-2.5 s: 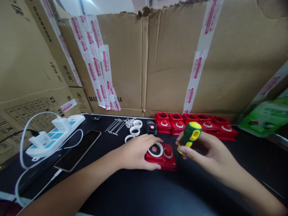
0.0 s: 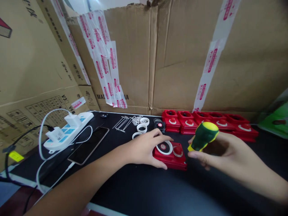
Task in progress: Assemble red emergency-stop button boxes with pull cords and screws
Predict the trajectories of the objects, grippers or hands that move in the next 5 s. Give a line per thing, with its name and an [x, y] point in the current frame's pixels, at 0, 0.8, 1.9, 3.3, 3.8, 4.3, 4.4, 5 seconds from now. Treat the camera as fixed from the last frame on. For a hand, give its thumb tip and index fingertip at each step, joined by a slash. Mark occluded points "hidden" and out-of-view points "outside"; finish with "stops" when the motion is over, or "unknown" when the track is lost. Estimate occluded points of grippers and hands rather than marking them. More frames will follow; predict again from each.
green and yellow screwdriver: [201, 139] [201, 141] [200, 137] [203, 138] [197, 132] [198, 135] [198, 135] [195, 132]
left hand: [168, 171]/[173, 140] [167, 168]/[175, 139] [166, 166]/[172, 138] [165, 164]/[173, 138] [165, 161]/[170, 136] stops
right hand: [188, 158]/[191, 149] [183, 158]/[190, 148] [187, 155]/[190, 151] [187, 153]/[188, 144] [188, 145]/[186, 138] [193, 145]/[185, 140] [193, 144]/[182, 136] [193, 143]/[184, 134]

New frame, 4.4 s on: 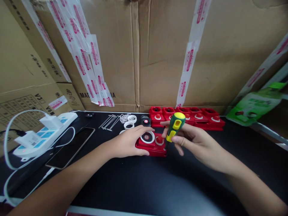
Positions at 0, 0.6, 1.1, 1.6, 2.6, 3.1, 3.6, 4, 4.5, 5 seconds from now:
green and yellow screwdriver: [174, 128] [172, 125] [173, 125] [180, 127] [178, 125] [177, 126] [180, 123] [182, 126] [176, 123] [179, 120]
right hand: [169, 136]/[162, 130] [170, 135]/[163, 128] [168, 138]/[164, 131] [165, 140]/[168, 130] [167, 139]/[167, 130] [166, 139]/[165, 130] [167, 133]/[166, 126] [168, 135]/[166, 128] [169, 132]/[166, 124] [172, 129]/[171, 125]

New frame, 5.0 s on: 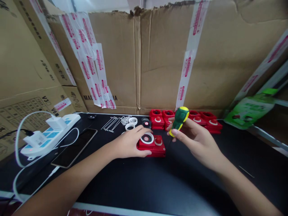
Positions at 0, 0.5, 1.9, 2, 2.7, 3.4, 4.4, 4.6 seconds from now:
green and yellow screwdriver: [178, 122] [175, 124] [179, 126] [179, 127] [180, 127] [176, 120] [192, 115] [200, 114]
left hand: [150, 153]/[153, 134] [150, 153]/[153, 134] [151, 155]/[152, 133] [151, 155]/[152, 133] [150, 155]/[152, 133] [150, 153]/[152, 134] [150, 148]/[160, 141] [142, 133]/[150, 129]
right hand: [171, 131]/[170, 127] [168, 133]/[167, 128] [167, 134]/[167, 131] [165, 134]/[167, 132] [164, 137]/[166, 131] [171, 132]/[170, 125] [182, 121]/[183, 117] [189, 117]/[190, 113]

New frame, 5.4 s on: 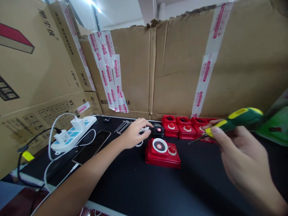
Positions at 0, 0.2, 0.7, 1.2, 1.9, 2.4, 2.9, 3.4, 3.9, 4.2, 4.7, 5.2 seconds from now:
green and yellow screwdriver: [229, 124] [211, 127] [192, 143] [190, 143] [197, 141] [193, 141] [190, 154] [187, 152] [190, 154] [191, 156] [194, 159] [194, 159]
red box lid with white ring: [164, 149] [164, 149] [164, 149] [163, 148] [165, 147] [188, 191] [175, 192] [172, 187] stops
left hand: [150, 130]/[153, 129] [161, 159]/[164, 139] [161, 157]/[164, 140] [160, 155]/[162, 141] [162, 153]/[163, 139] [183, 215]/[186, 180] [169, 207]/[174, 178] [147, 141]/[154, 138] [144, 136]/[148, 138] [142, 133]/[144, 135] stops
right hand: [212, 126]/[210, 123] [201, 129]/[198, 130] [181, 144]/[184, 148] [178, 145]/[183, 147] [184, 140]/[190, 144] [191, 146]/[193, 145] [194, 155]/[192, 153] [188, 151]/[189, 148] [160, 150]/[161, 146] [160, 148]/[160, 148] [160, 121]/[155, 118] [155, 126]/[153, 122]

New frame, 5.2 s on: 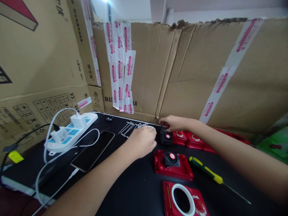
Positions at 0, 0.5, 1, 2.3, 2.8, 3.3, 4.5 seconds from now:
black switch block with red button: [171, 160] [171, 160] [171, 158] [170, 162] [170, 162] [169, 162] [175, 168]
left hand: [152, 139]/[152, 141] [152, 141]/[154, 143] [154, 146]/[156, 148] [170, 160]/[170, 156] [173, 163]/[173, 158] stops
right hand: [162, 131]/[160, 127] [172, 129]/[170, 129] [173, 159]/[170, 156] unknown

